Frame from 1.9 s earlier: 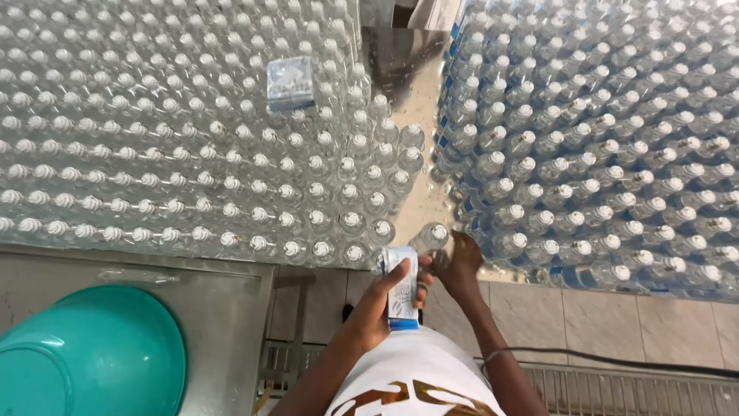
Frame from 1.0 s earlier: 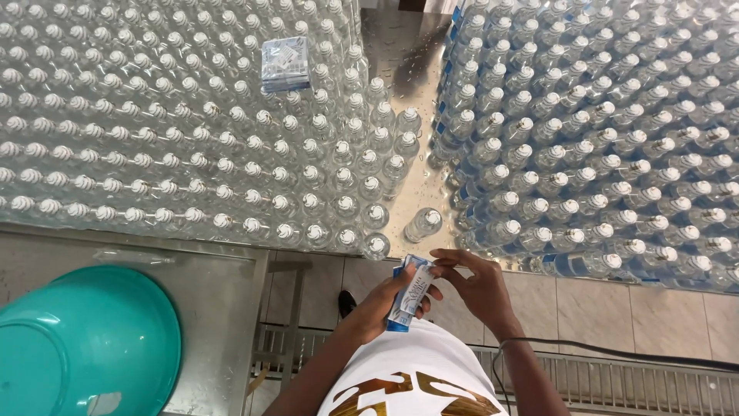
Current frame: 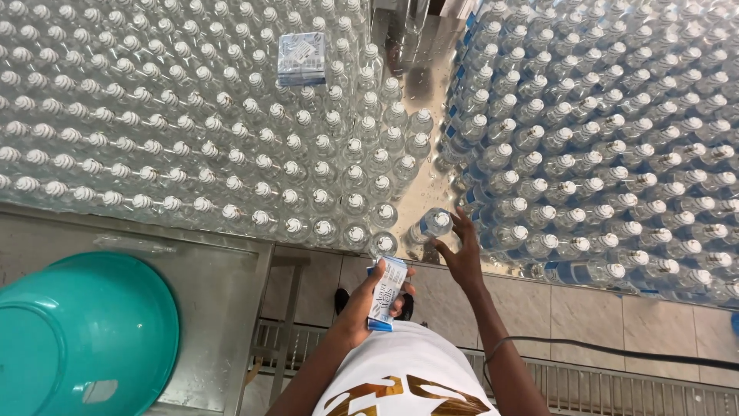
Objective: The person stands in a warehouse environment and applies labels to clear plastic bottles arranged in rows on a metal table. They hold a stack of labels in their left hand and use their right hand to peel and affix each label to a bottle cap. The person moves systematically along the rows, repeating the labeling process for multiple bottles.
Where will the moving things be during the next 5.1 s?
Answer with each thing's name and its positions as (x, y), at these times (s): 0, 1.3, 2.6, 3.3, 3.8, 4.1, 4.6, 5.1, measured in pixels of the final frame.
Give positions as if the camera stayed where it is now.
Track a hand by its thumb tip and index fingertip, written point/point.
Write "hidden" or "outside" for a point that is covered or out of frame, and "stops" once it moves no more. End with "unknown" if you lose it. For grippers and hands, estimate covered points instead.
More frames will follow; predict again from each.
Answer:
stack of blue and white labels: (386, 294) (377, 283) (380, 288) (402, 289) (401, 292) (394, 291) (391, 279) (416, 236)
clear bottle with white cap: (431, 226) (432, 202) hidden hidden hidden hidden hidden hidden
clear bottle with white cap: (403, 171) (403, 171) (423, 219) (432, 222) stops
blue and white label sleeve: (434, 224) (433, 202) hidden hidden hidden hidden hidden hidden
blue and white label sleeve: hidden hidden hidden hidden (411, 282) (410, 276) (422, 261) (439, 217)
left hand: (383, 263)/(414, 272) (372, 254)/(404, 262) (378, 257)/(410, 269) (412, 261)/(420, 286) (410, 259)/(427, 283) (399, 254)/(421, 279) (392, 249)/(408, 270) (402, 210)/(428, 210)
right hand: (434, 240)/(458, 208) (429, 206)/(440, 179) (419, 229)/(440, 206) (416, 277)/(420, 256) (423, 275)/(425, 253) (432, 269)/(429, 250) (439, 252)/(436, 235) (464, 220)/(465, 206)

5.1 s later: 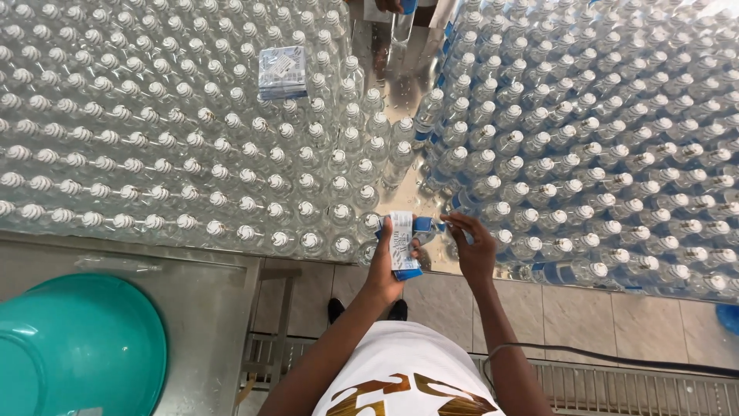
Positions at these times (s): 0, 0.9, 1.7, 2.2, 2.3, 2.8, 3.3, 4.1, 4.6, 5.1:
stack of blue and white labels: (403, 245) (404, 255) (409, 246) (403, 255) (393, 266) (329, 288) (333, 281) (333, 302) (377, 287) (397, 308)
clear bottle with white cap: (400, 159) (400, 159) (400, 159) (400, 159) (400, 159) (400, 159) (400, 159) (399, 161) (418, 232) (415, 236)
blue and white label sleeve: (425, 225) (422, 229) (424, 231) (423, 232) (419, 235) (412, 239) (413, 237) hidden hidden hidden
left hand: (388, 219)/(414, 219) (402, 240)/(415, 247) (407, 227)/(422, 238) (396, 237)/(415, 244) (384, 242)/(407, 237) (307, 272)/(332, 255) (309, 266)/(333, 250) (308, 279)/(347, 266) (367, 258)/(402, 264) (407, 281)/(425, 311)
right hand: (450, 227)/(450, 214) (424, 242)/(448, 213) (426, 244)/(436, 215) (414, 245)/(440, 205) (410, 246)/(436, 206) (397, 253)/(419, 222) (411, 242)/(433, 209) (385, 172)/(416, 146) (420, 258)/(437, 240) (416, 288)/(418, 269)

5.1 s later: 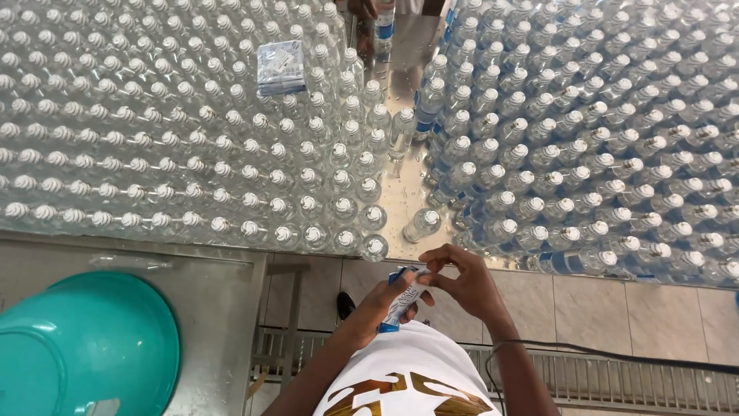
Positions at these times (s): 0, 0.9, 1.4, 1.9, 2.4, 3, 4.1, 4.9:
stack of blue and white labels: (401, 299) (385, 302) (386, 293) (375, 285) (375, 283) (375, 280) (346, 290) (373, 278)
clear bottle with white cap: (402, 128) (402, 128) (402, 128) (402, 128) (402, 128) (402, 128) (403, 126) (430, 222)
blue and white label sleeve: (412, 288) (432, 225) (422, 226) (417, 230) (416, 230) (418, 228) hidden hidden
left hand: (411, 272)/(430, 302) (381, 276)/(409, 279) (383, 266)/(411, 269) (371, 260)/(397, 263) (372, 257)/(399, 260) (372, 253)/(399, 257) (338, 263)/(370, 262) (369, 251)/(400, 256)
right hand: (421, 280)/(423, 260) (441, 214)/(442, 203) (425, 239)/(440, 203) (414, 243)/(429, 216) (415, 241)/(428, 217) (415, 242)/(441, 207) (390, 135)/(410, 107) (419, 235)/(453, 201)

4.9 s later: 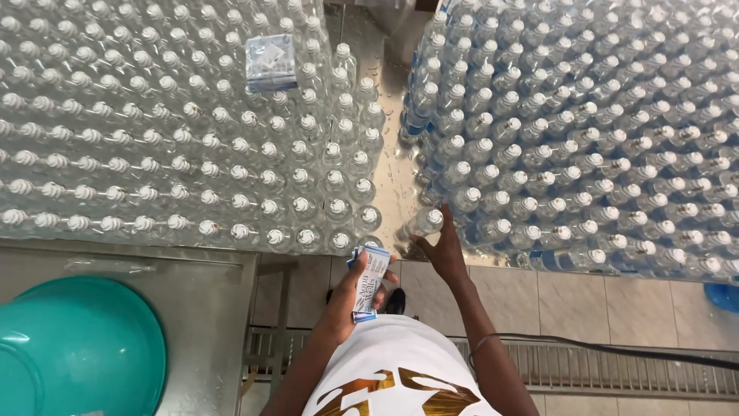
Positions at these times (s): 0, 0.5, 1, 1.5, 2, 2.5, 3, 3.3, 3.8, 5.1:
stack of blue and white labels: (368, 283) (369, 286) (363, 286) (394, 287) (394, 290) (388, 295) (384, 295) (380, 294) (372, 291) (366, 287)
blue and white label sleeve: hidden hidden hidden hidden hidden hidden (394, 284) (394, 280) (435, 221) (426, 220)
left hand: (364, 256)/(395, 259) (364, 259)/(393, 264) (355, 259)/(385, 262) (394, 260)/(419, 268) (393, 260)/(421, 272) (396, 266)/(409, 290) (391, 265)/(405, 288) (386, 262)/(410, 281) (369, 266)/(395, 270) (360, 259)/(388, 265)
right hand: (412, 236)/(446, 201) (405, 284)/(414, 255) (416, 276)/(417, 255) (471, 269)/(505, 254) (432, 275)/(436, 259) (405, 278)/(405, 252) (406, 273)/(406, 245) (411, 272)/(413, 243) (444, 208)/(450, 194) (420, 235)/(452, 201)

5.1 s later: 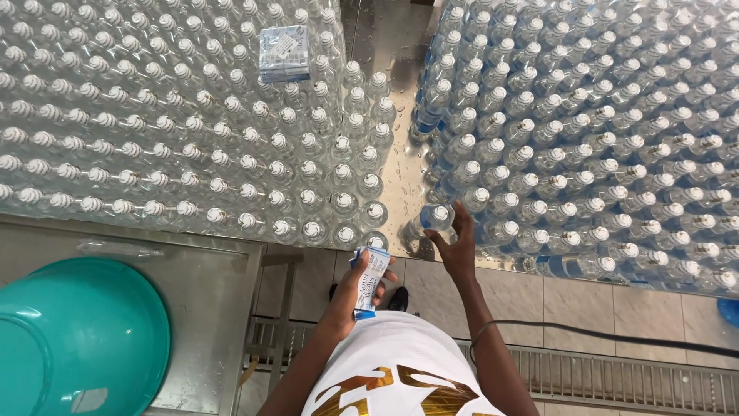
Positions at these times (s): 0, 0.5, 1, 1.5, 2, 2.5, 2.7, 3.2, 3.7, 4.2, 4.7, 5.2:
stack of blue and white labels: (369, 282) (366, 284) (369, 284) (368, 285) (340, 288) (361, 294) (369, 298) (376, 301) (353, 310) (321, 308) (319, 303) (354, 293)
clear bottle with white cap: (431, 221) (429, 222) (434, 222) (461, 230) (466, 229) (466, 229) (466, 229) (466, 229) (466, 229) hidden hidden hidden
clear bottle with white cap: (375, 243) (375, 243) (375, 243) (375, 243) (375, 243) (379, 244) (401, 242) (408, 235) stops
blue and white label sleeve: (433, 218) (424, 225) (431, 225) (452, 232) (453, 232) (453, 232) (453, 232) (453, 232) (453, 232) hidden hidden hidden
blue and white label sleeve: hidden hidden hidden hidden hidden hidden hidden hidden (364, 299) (336, 302) (335, 296) (423, 235)
left hand: (364, 254)/(393, 261) (361, 256)/(389, 262) (364, 256)/(392, 263) (363, 257)/(391, 264) (329, 260)/(362, 260) (354, 266)/(385, 271) (365, 269)/(396, 277) (379, 276)/(400, 289) (365, 279)/(380, 307) (332, 280)/(352, 304) (325, 272)/(346, 293) (353, 266)/(383, 277)
right hand: (426, 233)/(460, 201) (413, 236)/(433, 217) (421, 225)/(451, 200) (451, 232)/(476, 210) (363, 276)/(389, 234) (368, 266)/(386, 235) (388, 256)/(414, 229) (397, 288)/(405, 267) (373, 296)/(378, 269) (353, 286)/(354, 278) (348, 288)/(349, 273) (431, 230)/(437, 221)

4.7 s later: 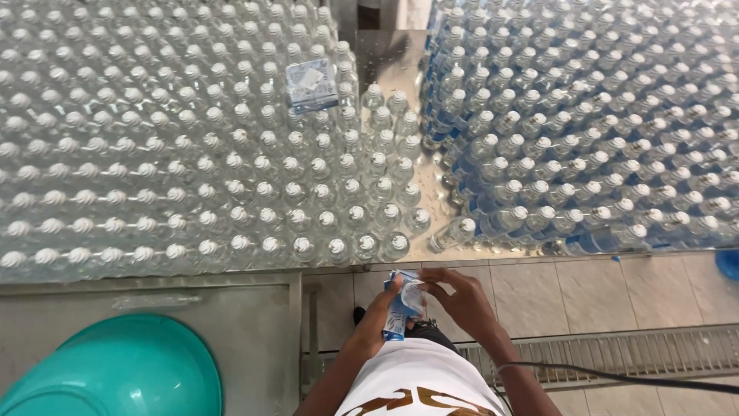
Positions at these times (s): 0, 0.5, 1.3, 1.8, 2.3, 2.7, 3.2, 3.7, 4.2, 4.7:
stack of blue and white labels: (397, 307) (423, 295) (447, 299) (434, 300) (400, 297) (386, 303) (396, 296) (412, 286) (424, 282) (418, 284)
clear bottle with white cap: (453, 233) (453, 233) (462, 231) (462, 230) (455, 232) (450, 234) (460, 229) (483, 246) (521, 239) (521, 238)
blue and white label sleeve: (411, 298) (474, 230) (466, 231) (464, 228) (456, 233) (446, 237) (455, 232) (477, 247) (512, 241) (507, 242)
left hand: (400, 277)/(420, 294) (419, 268)/(445, 275) (433, 277)/(454, 273) (419, 277)/(439, 273) (389, 271)/(413, 272) (379, 276)/(405, 281) (390, 269)/(414, 273) (405, 260)/(427, 262) (417, 254)/(439, 259) (410, 258)/(432, 263)
right hand: (422, 289)/(420, 274) (481, 224)/(485, 215) (483, 232)/(479, 219) (466, 244)/(479, 210) (456, 243)/(475, 213) (437, 247)/(461, 225) (449, 246)/(482, 213) (473, 255)/(490, 234) (508, 245)/(537, 229) (501, 255)/(535, 247)

